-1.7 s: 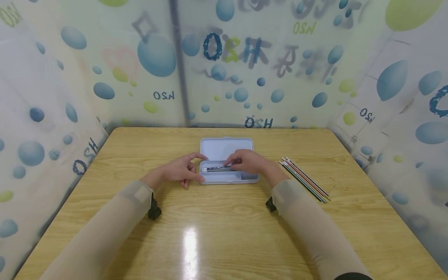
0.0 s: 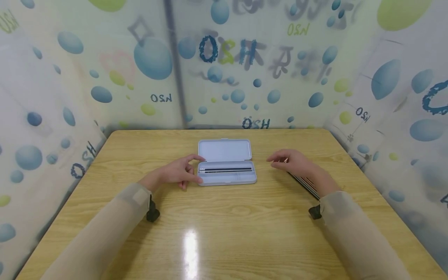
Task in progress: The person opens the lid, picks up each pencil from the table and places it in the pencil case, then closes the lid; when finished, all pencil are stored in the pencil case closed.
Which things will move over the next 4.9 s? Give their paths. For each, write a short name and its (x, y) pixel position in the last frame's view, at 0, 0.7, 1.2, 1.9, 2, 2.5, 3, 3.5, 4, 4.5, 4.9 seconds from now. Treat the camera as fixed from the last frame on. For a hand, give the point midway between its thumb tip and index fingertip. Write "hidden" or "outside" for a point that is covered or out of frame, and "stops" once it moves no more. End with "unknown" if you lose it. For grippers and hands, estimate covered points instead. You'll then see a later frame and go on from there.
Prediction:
black patterned pencil: (305, 176) (305, 176) (305, 176) (306, 176) (306, 176) (309, 173) (310, 171) (310, 167) (305, 158) (287, 157) (274, 159)
right hand: (266, 162) (297, 166) (298, 170) (298, 171) (298, 170) (300, 168) (301, 169) (302, 166) (296, 156) (278, 156) (265, 158)

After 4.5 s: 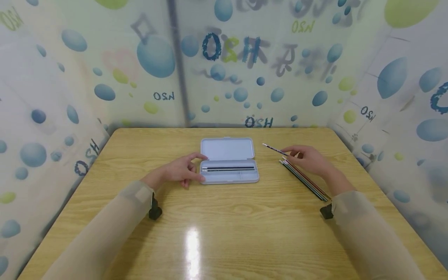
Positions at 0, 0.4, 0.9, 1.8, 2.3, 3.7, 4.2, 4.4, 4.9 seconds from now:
black patterned pencil: (290, 156) (277, 158) (260, 158) (236, 163) (229, 166) stops
right hand: (281, 156) (268, 157) (252, 158) (234, 164) (227, 165) (255, 162) (276, 166) (285, 167) (300, 168)

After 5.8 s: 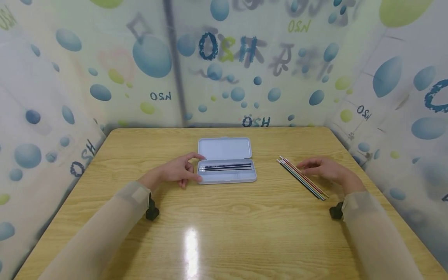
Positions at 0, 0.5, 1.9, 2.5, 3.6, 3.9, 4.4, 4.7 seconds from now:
yellow pencil: (306, 177) (307, 174) (307, 167) (299, 159) (259, 157) (248, 158) (236, 161) (231, 163)
right hand: (296, 169) (297, 167) (299, 164) (290, 158) (255, 158) (244, 159) (236, 162) (231, 163)

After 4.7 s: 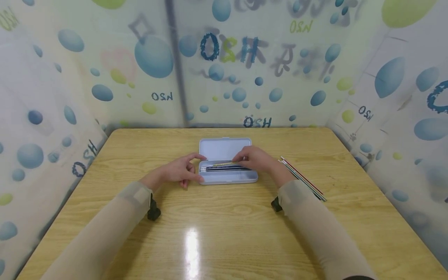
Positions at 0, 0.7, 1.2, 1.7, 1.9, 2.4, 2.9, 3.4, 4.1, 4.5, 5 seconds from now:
red pencil: (302, 175) (302, 175) (302, 175) (302, 175) (302, 175) (302, 175) (302, 175) (302, 175) (305, 173) (305, 171) (308, 167)
right hand: (232, 163) (225, 163) (228, 162) (249, 160) (262, 159) (287, 165) (294, 168) (295, 169) (296, 168) (296, 168) (298, 163)

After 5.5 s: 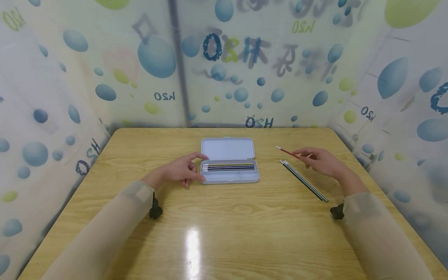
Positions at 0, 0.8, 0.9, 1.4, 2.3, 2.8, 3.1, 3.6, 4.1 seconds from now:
red pencil: (302, 159) (280, 158) (275, 158) (257, 159) (232, 166) (228, 166) stops
right hand: (293, 156) (270, 157) (265, 157) (250, 160) (229, 166) (225, 168) (225, 168) (236, 166) (265, 164)

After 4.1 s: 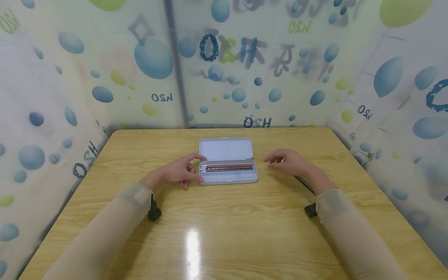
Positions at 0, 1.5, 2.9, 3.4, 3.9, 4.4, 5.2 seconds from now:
yellow patterned pencil: (303, 179) (303, 179) (305, 172) (307, 167) (297, 161) (281, 160) (244, 162)
right hand: (263, 163) (295, 171) (296, 169) (299, 165) (288, 160) (272, 160) (242, 162)

